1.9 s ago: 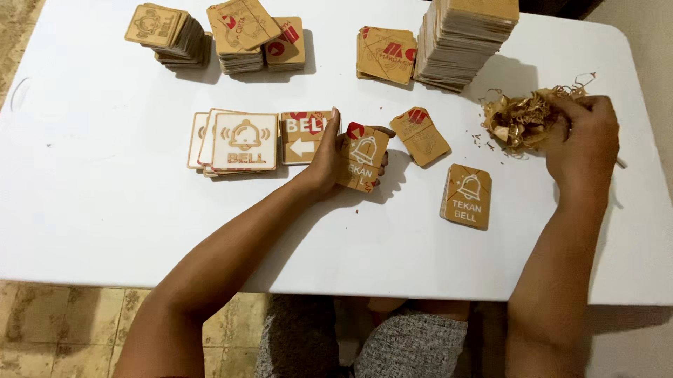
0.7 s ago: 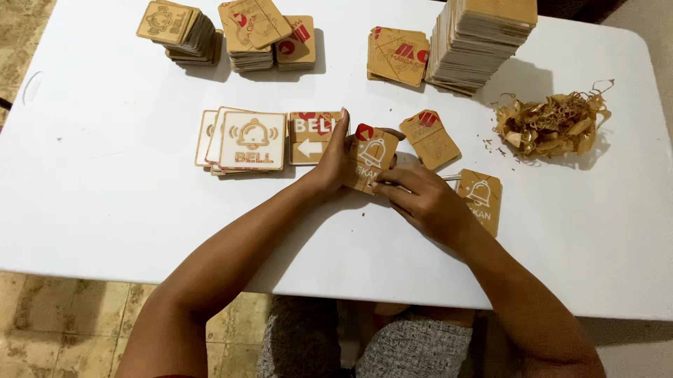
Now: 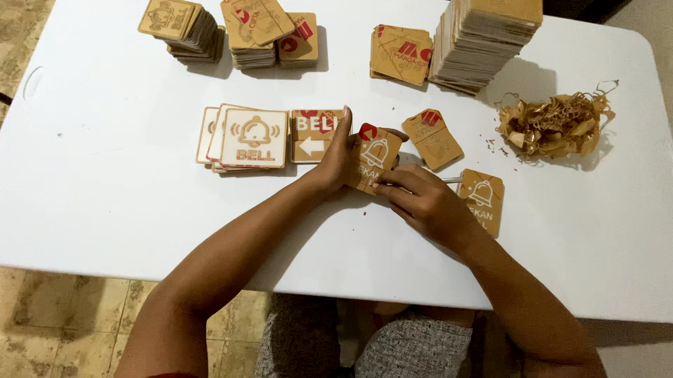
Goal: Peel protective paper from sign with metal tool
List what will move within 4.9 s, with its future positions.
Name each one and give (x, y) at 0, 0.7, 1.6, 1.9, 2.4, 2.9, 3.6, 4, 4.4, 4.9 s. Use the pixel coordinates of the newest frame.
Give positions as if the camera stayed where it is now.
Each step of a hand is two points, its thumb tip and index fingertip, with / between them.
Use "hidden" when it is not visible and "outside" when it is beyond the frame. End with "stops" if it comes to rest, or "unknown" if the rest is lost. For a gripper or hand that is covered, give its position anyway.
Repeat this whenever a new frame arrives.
thin metal weeding tool: (429, 181) (425, 187) (481, 154) (619, 171) (620, 177) (427, 179) (426, 179) (425, 178) (423, 180) (419, 182)
right hand: (386, 195)/(376, 193) (381, 194)/(374, 194) (437, 158)/(431, 150) (563, 127)/(565, 108) (566, 129)/(565, 96) (389, 189)/(377, 181) (389, 192)/(375, 186) (389, 192)/(376, 185) (387, 189)/(373, 183) (383, 192)/(373, 186)

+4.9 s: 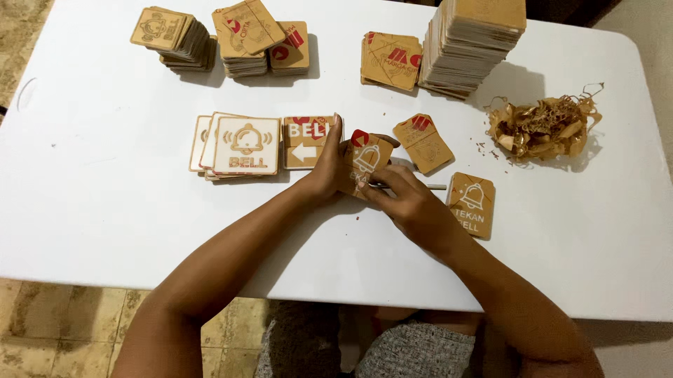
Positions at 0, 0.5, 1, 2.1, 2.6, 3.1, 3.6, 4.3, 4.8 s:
right hand: (375, 196)/(364, 191) (372, 202)/(359, 193) (382, 201)/(364, 191) (466, 139)/(464, 119) (369, 194)/(362, 189) stops

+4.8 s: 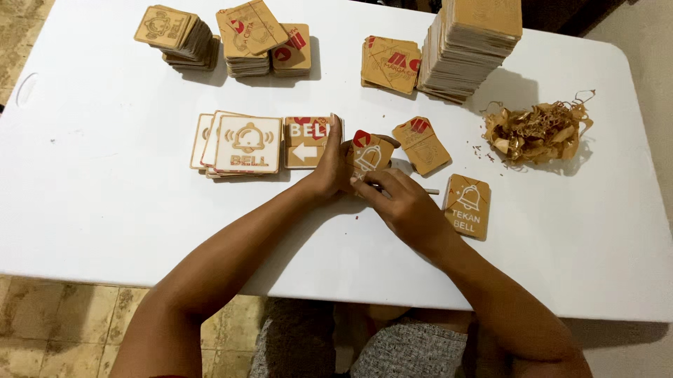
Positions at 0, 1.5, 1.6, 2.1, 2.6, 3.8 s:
thin metal weeding tool: (402, 188) (597, 165) (616, 175) (519, 179) (425, 183) hidden
right hand: (369, 193)/(358, 187) (540, 137)/(523, 109) (562, 133)/(549, 108) (564, 140)/(558, 112) (387, 188)/(374, 179) (397, 183)/(385, 177)

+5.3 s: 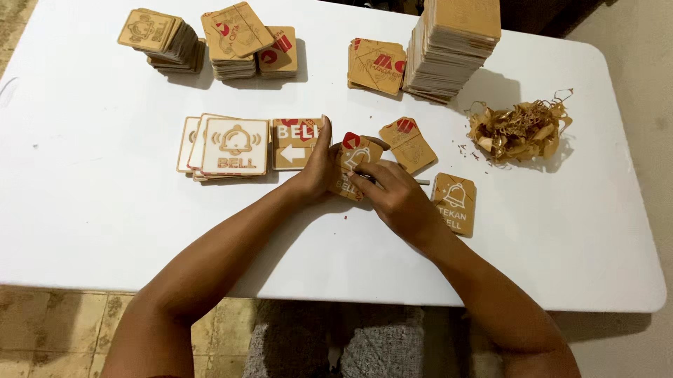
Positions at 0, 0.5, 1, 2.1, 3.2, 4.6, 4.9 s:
brown TEKAN BELL sign with red corner logo: (356, 167) (355, 165) (350, 165) (350, 167) (352, 165) (450, 202) (470, 201)
thin metal weeding tool: (393, 178) (390, 181) (389, 181) (427, 164) (525, 142) hidden hidden
left hand: (324, 116)/(386, 147) (321, 117)/(383, 147) (315, 115)/(382, 147) (315, 122)/(381, 149) (316, 117)/(383, 142) (349, 129)/(391, 160) (358, 132)/(389, 149)
right hand: (363, 185)/(351, 177) (363, 186)/(350, 179) (364, 187)/(349, 180) (398, 163)/(381, 158) (502, 124)/(510, 126) (449, 220)/(454, 174) (407, 157)/(430, 126)

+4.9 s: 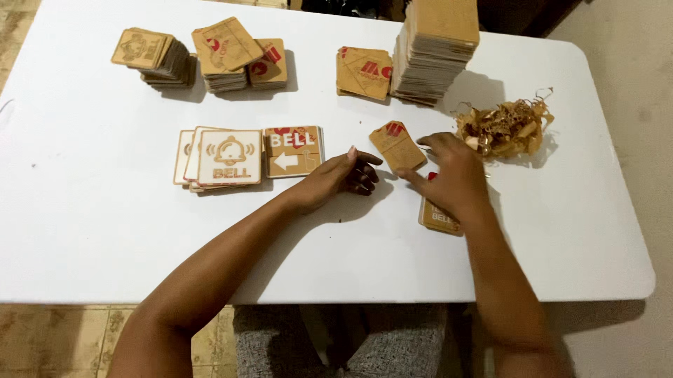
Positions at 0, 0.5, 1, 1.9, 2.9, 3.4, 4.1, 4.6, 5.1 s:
brown paper-covered sign with red stripes: (397, 147) (411, 146) (385, 185) (364, 161) (360, 160) stops
left hand: (353, 148)/(381, 164) (382, 184)/(391, 172) (349, 136)/(376, 133) (330, 123)/(376, 136) (338, 124)/(376, 133) stops
right hand: (398, 171)/(419, 143) (404, 167)/(423, 136) (390, 199)/(378, 156) (384, 170)/(370, 161) (381, 178)/(371, 170) (381, 179)/(372, 174) (381, 182)/(371, 178) (380, 182)/(369, 179) (380, 181)/(365, 173)

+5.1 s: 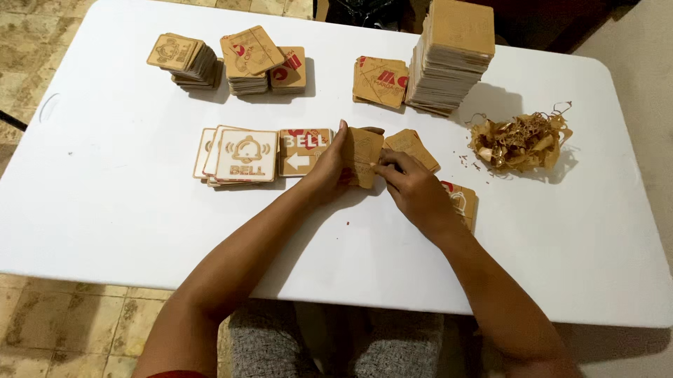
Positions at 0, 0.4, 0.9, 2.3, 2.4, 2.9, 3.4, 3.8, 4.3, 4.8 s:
thin metal weeding tool: (394, 169) hidden hidden hidden hidden hidden hidden hidden (579, 186) hidden
left hand: (345, 119)/(384, 128) (347, 121)/(385, 132) (348, 121)/(385, 132) (361, 119)/(392, 146) (358, 120)/(390, 146) (362, 119)/(392, 146) (359, 120)/(390, 148) (355, 123)/(388, 148) (354, 126)/(389, 146) (360, 120)/(391, 149)
right hand: (389, 178)/(373, 170) (390, 178)/(372, 168) (392, 174)/(378, 165) (392, 176)/(375, 166) (391, 175)/(374, 165) (397, 167)/(378, 155) (416, 155)/(396, 143) (443, 143)/(429, 122) (539, 149)/(530, 128) (506, 123)/(503, 106)

